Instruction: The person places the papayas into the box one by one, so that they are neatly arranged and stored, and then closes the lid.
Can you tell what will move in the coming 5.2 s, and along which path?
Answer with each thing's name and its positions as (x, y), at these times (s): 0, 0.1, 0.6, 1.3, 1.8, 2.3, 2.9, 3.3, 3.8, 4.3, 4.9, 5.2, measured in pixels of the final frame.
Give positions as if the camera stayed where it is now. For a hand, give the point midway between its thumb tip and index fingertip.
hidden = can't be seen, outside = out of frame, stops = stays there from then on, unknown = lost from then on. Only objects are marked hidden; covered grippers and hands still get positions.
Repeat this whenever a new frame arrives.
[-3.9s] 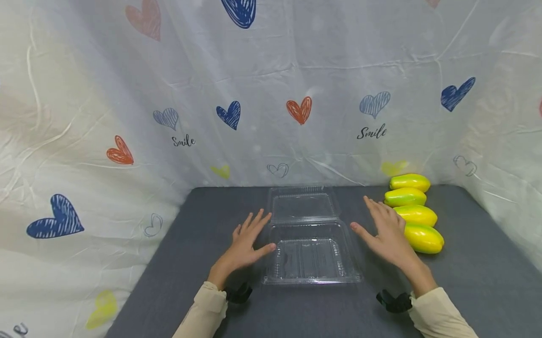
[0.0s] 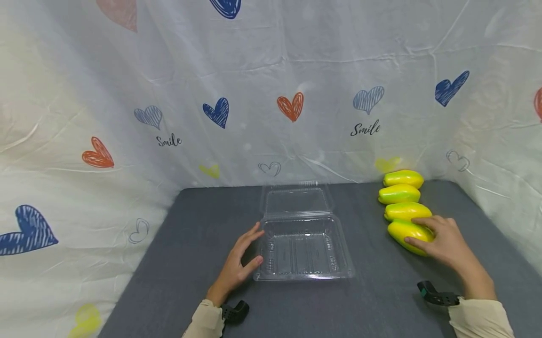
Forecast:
yellow-green papaya: (412, 238) (413, 238) (415, 240) (406, 233) (392, 226) (378, 223) (367, 225) (362, 224) (354, 219) (346, 217) (331, 218) (326, 219)
right hand: (408, 231) (409, 232) (413, 234) (402, 226) (389, 222) (375, 222) (364, 224) (360, 223) (353, 218) (344, 216) (330, 216) (325, 218)

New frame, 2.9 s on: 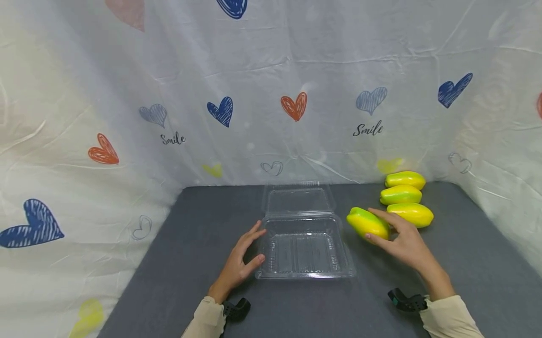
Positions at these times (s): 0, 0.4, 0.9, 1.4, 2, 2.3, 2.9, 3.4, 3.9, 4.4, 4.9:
yellow-green papaya: (368, 224) (364, 224) (356, 219) (348, 216) (333, 217) (328, 218) (317, 223) (309, 226) (303, 228) (295, 229) (287, 231)
right hand: (366, 224) (362, 223) (354, 218) (346, 215) (332, 216) (327, 218) (315, 222) (306, 225) (300, 228) (292, 229) (283, 230)

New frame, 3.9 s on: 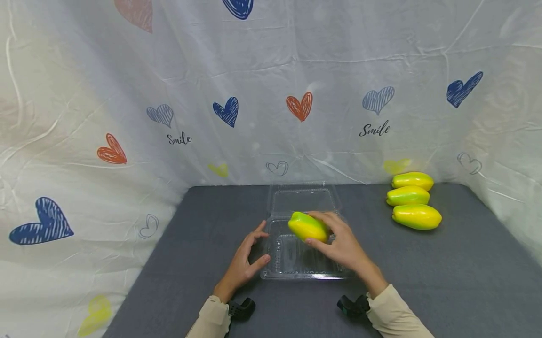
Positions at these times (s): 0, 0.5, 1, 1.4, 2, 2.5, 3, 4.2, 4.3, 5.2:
yellow-green papaya: (308, 228) (300, 229) (291, 231) (288, 231) stops
right hand: (305, 228) (296, 229) (287, 230) (285, 230) (282, 230) (281, 230) (283, 231) (285, 231) (286, 230) (313, 226)

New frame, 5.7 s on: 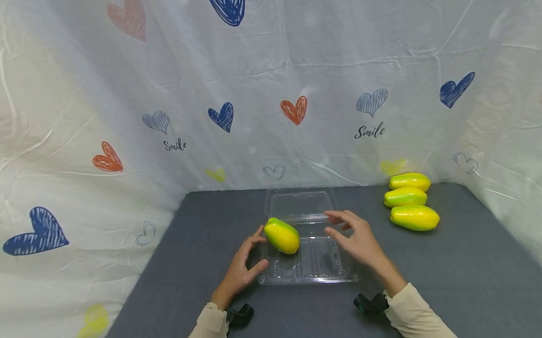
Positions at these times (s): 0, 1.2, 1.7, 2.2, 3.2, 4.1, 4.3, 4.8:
right hand: (324, 223) (357, 215) (368, 212) (379, 209) (399, 209) (408, 209) (408, 210) (408, 213)

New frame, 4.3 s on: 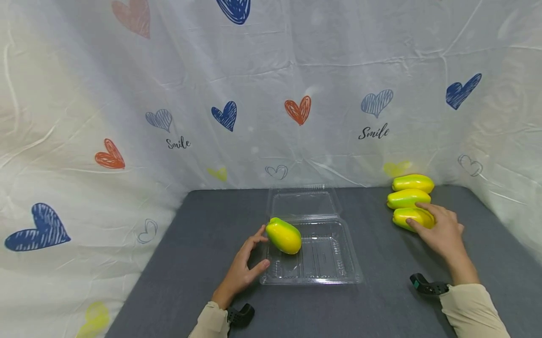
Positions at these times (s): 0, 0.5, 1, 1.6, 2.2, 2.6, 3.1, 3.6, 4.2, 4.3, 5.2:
yellow-green papaya: (415, 219) (414, 225) (415, 226) (412, 225) (408, 220) (406, 217) (401, 215) (391, 214) (379, 215) (378, 215) (372, 216)
right hand: (411, 211) (411, 215) (410, 217) (409, 219) (404, 216) (402, 214) (397, 212) (387, 212) (375, 213) (374, 213) (369, 214)

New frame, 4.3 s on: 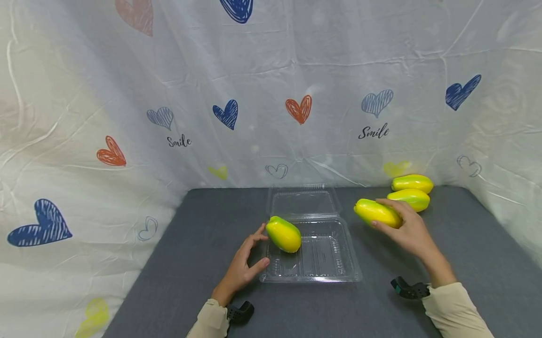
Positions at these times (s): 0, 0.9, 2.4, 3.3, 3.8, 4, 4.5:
yellow-green papaya: (378, 214) (372, 215) (355, 220) (345, 223) (340, 224) (338, 225) (331, 229)
right hand: (373, 212) (368, 213) (351, 218) (342, 222) (337, 224) (335, 225) (328, 229)

